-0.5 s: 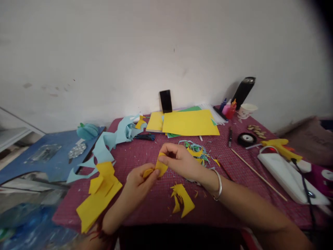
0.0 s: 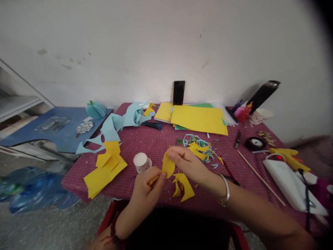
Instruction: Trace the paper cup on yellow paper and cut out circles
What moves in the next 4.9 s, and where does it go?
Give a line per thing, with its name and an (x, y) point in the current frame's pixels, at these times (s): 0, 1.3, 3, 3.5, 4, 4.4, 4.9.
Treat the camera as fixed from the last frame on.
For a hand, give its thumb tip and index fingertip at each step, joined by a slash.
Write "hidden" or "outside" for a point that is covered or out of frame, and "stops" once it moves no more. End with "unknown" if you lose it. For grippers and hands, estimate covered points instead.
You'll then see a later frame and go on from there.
folded yellow paper circles: (166, 167) (131, 199) (154, 141) stops
creased yellow paper rectangle: (104, 175) (104, 175) (104, 174) (112, 196) (123, 229) (133, 230) (139, 210)
left hand: (165, 173)/(163, 186) (125, 209)/(135, 201) (104, 177)/(97, 164) unknown
right hand: (165, 156)/(171, 167) (108, 196)/(99, 208) (156, 138)/(155, 133) (150, 155)/(142, 149) (123, 227)/(120, 218) (130, 227)/(131, 218) (134, 214)/(135, 213)

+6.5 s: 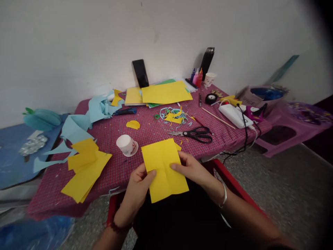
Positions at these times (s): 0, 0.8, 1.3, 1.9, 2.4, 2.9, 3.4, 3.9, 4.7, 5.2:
creased yellow paper rectangle: (164, 170) (168, 182) (168, 182) (168, 173) (143, 190) (145, 188) (156, 154) (157, 148) (157, 141) (157, 141)
bunch of yellow paper offcuts: (178, 147) (178, 147) (178, 147) (178, 147) (178, 147) (167, 157) (173, 115) stops
black-handled scissors: (194, 134) (194, 134) (194, 134) (194, 134) (194, 134) (194, 134) (194, 134) (194, 134) (196, 128) (206, 130)
left hand: (157, 171)/(157, 163) (157, 173)/(155, 168) (149, 172)/(151, 177) (147, 159)/(156, 159) (145, 185)/(144, 182) (145, 182)/(144, 182) (155, 150)/(155, 151) unknown
right hand: (170, 167)/(164, 159) (169, 169)/(168, 166) (170, 169)/(171, 174) (172, 161)/(169, 158) (171, 152)/(170, 149) (165, 153)/(165, 154) (172, 112)/(169, 109) (169, 144)/(167, 149) (194, 130)/(188, 130) (167, 151)/(161, 148)

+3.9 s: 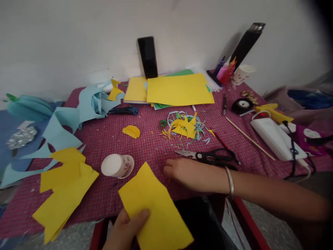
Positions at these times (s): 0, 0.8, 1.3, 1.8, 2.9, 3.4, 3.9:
creased yellow paper rectangle: (157, 179) (159, 166) (159, 164) (162, 165) stops
white paper cup: (117, 166) (117, 166) (117, 166) (120, 164) (143, 174) (146, 164) (138, 138)
black-handled scissors: (208, 157) (215, 150) (230, 155) stops
right hand: (175, 172)/(171, 179) (211, 152)/(203, 150) (172, 186)/(163, 178) (168, 186)/(161, 178) (169, 183)/(163, 176) (168, 183)/(163, 177) (169, 184)/(160, 180)

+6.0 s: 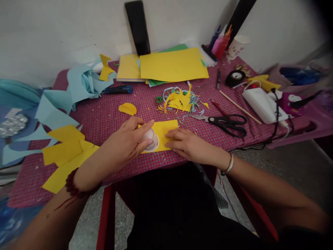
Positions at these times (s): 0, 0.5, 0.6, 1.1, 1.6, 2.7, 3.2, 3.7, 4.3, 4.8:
left hand: (151, 141)/(155, 123) (152, 141)/(152, 124) (153, 142)/(150, 125) (151, 141)/(149, 133) (151, 141)/(150, 133) (144, 156)/(151, 148) unknown
right hand: (173, 149)/(166, 147) (174, 149)/(167, 147) (174, 149)/(167, 147) (173, 149)/(166, 148) (173, 149)/(166, 148) (174, 150)/(165, 147) (182, 139)/(173, 137) (174, 145)/(168, 146) (169, 152)/(158, 148) (169, 152)/(158, 148)

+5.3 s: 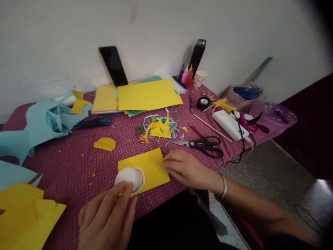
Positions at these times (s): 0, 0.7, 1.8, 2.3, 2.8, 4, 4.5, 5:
red pencil: (197, 132) (217, 133) (118, 157) (123, 160) (137, 150) (143, 215) (139, 240) (129, 249)
left hand: (129, 199)/(133, 187) (124, 208)/(134, 186) unknown
right hand: (169, 168)/(162, 166) (208, 113)/(209, 106) (111, 162)/(115, 168) (117, 165)/(117, 172) (130, 155)/(131, 161) (138, 223)/(133, 218) (127, 226)/(123, 220) (120, 228)/(122, 226)

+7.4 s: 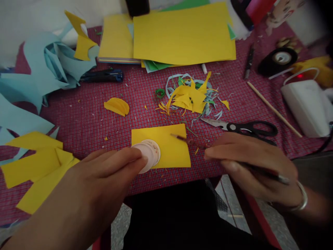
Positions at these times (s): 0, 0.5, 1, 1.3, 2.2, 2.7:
white paper cup: (146, 156) (145, 156) (143, 156) (174, 154) (185, 161) (181, 156)
red pencil: (229, 158) (266, 106) (262, 114) (261, 120) (203, 165) (200, 157)
right hand: (216, 160)/(204, 156) (257, 118)/(249, 107) (259, 123)/(253, 114) (258, 128)/(252, 120) (200, 173)/(192, 173) (198, 173)/(191, 171)

